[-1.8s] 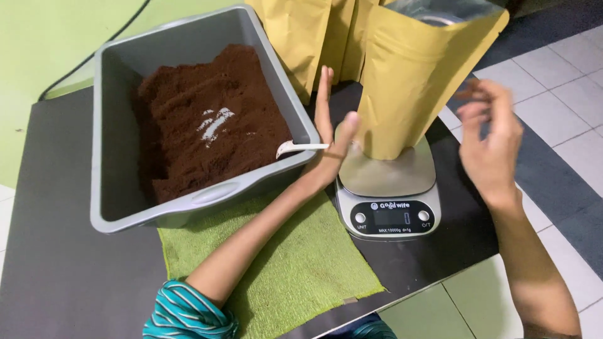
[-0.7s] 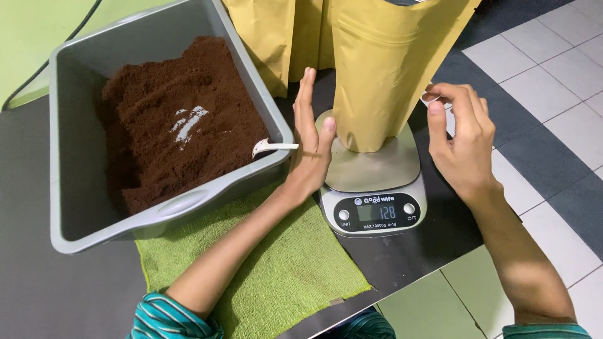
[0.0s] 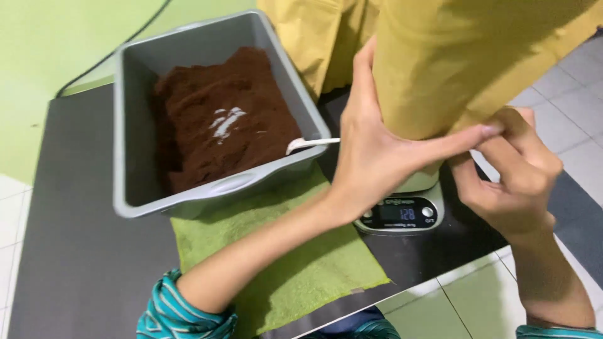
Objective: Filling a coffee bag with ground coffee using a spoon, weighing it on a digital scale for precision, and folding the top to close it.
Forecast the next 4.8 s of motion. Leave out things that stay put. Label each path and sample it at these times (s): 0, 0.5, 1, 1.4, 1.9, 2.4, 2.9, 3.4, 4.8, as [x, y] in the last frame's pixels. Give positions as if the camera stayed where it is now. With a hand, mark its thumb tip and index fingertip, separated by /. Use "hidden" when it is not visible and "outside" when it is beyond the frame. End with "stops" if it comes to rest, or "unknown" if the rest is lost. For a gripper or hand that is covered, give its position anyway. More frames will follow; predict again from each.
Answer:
yellow stand-up coffee pouch: [457, 61] [39, 7] [84, 19] [68, 25] [96, 38] [130, 47] [165, 62] [145, 57] [126, 48]
white plastic spoon: [309, 143] [259, 152] [234, 177] [260, 113] [276, 104] [288, 65] outside [279, 82] [287, 53]
left hand: [476, 132]/[383, 31] [129, 30]/outside [152, 50]/[65, 26] [142, 49]/[67, 32] [158, 57]/[85, 34] [175, 73]/[121, 46] [200, 98]/[161, 71] [187, 85]/[140, 61] [180, 82]/[127, 46]
right hand: [464, 129]/[459, 139] [265, 138]/[279, 131] [238, 173]/[247, 163] [247, 116]/[241, 109] [271, 102]/[271, 98] [296, 54]/[294, 54] outside [276, 75]/[276, 74] [290, 55]/[282, 46]

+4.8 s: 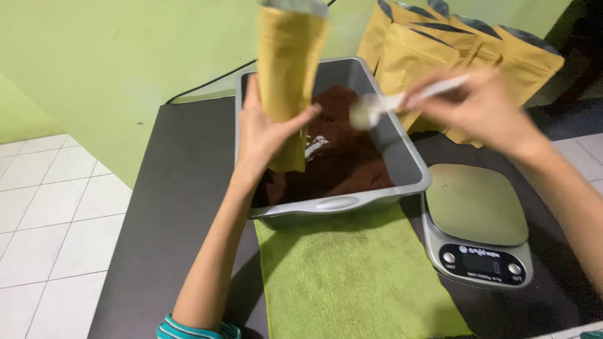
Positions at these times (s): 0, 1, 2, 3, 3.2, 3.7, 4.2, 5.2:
yellow stand-up coffee pouch: [287, 80] [372, 250] [529, 152] [529, 152] [528, 150] [549, 128] [301, 94] [321, 136]
white plastic spoon: [400, 99] [368, 179] [368, 179] [368, 179] [368, 179] [368, 179] [361, 178] hidden
left hand: [318, 111]/[277, 77] [388, 302]/[345, 235] [499, 185]/[451, 128] [489, 167]/[457, 136] [516, 197]/[470, 143] [567, 208]/[480, 108] [314, 148]/[287, 86] [319, 179]/[318, 121]
right hand: [412, 102]/[407, 94] [406, 284]/[398, 270] [576, 178]/[566, 182] [544, 187]/[538, 191] [529, 192]/[529, 190] [528, 204]/[531, 193] [383, 183]/[385, 178] [375, 110]/[381, 117]

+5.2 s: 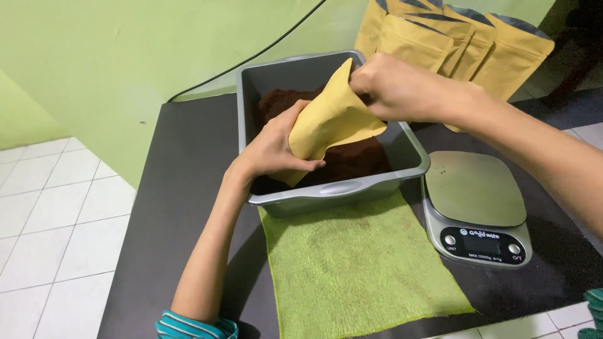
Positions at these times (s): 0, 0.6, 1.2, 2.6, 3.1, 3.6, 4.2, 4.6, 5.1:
yellow stand-up coffee pouch: [325, 122] [324, 114] [296, 89] [320, 109] [298, 93] [308, 97] [391, 237] [470, 214] [545, 133]
white plastic spoon: hidden [378, 70] [397, 109] [388, 65] [400, 109] [399, 167] [417, 166] stops
left hand: [325, 166]/[322, 109] [323, 156]/[312, 106] [315, 129]/[283, 91] [320, 152]/[306, 104] [316, 131]/[285, 95] [362, 141]/[295, 77] [377, 294]/[352, 229] [406, 238]/[412, 232] [472, 154]/[476, 156]
right hand: [378, 97]/[384, 103] [409, 67]/[402, 58] [441, 100]/[427, 96] [434, 59]/[424, 52] [444, 111]/[431, 102] [409, 184]/[399, 159] [418, 281]/[413, 258] [486, 259]/[483, 248] [540, 180]/[536, 188]

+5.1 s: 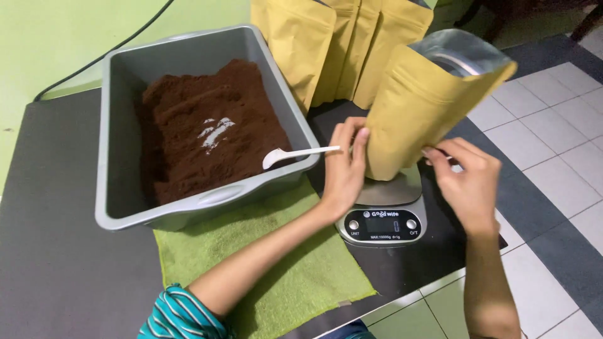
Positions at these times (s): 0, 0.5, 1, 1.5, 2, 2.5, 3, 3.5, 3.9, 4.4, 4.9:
yellow stand-up coffee pouch: [424, 104] [407, 101] [407, 101] [407, 103] [406, 170] [263, 213] [269, 206] [279, 213] [282, 220] [283, 226] [278, 224]
left hand: [363, 131]/[371, 131] [341, 131]/[328, 104] [348, 133]/[337, 110] [409, 167]/[353, 105] [399, 224]/[352, 169] [281, 276]/[229, 208] [290, 246]/[273, 212] [282, 244]/[274, 211] [274, 236]/[271, 239] [279, 243]/[274, 225] [261, 237]/[256, 237]
right hand: [431, 148]/[428, 156] [461, 168]/[465, 153] [451, 175]/[448, 162] [449, 177]/[443, 166] [443, 188]/[443, 187] [409, 188]/[406, 165] [290, 239]/[287, 194] [294, 228]/[295, 217] [303, 219]/[301, 209] [299, 232]/[297, 212] [316, 216]/[313, 215]

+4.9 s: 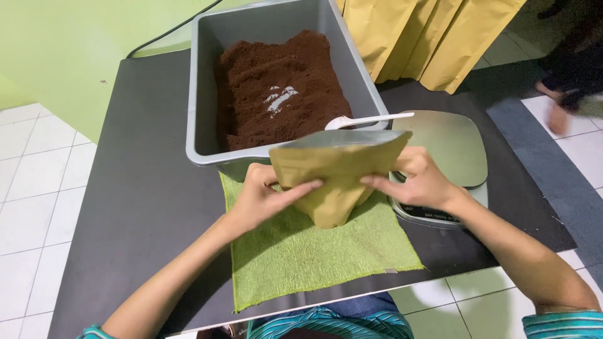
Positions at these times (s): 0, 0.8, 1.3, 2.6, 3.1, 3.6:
left hand: [320, 187]/[315, 187] [326, 166]/[316, 168] [300, 167]/[303, 160] [332, 148]/[333, 149] [330, 152]/[323, 142] [297, 153]/[293, 152]
right hand: [368, 183]/[365, 182] [381, 157]/[376, 148] [386, 151]/[405, 147] [343, 152]/[349, 143] [361, 150]/[379, 144] [386, 145]/[405, 141]

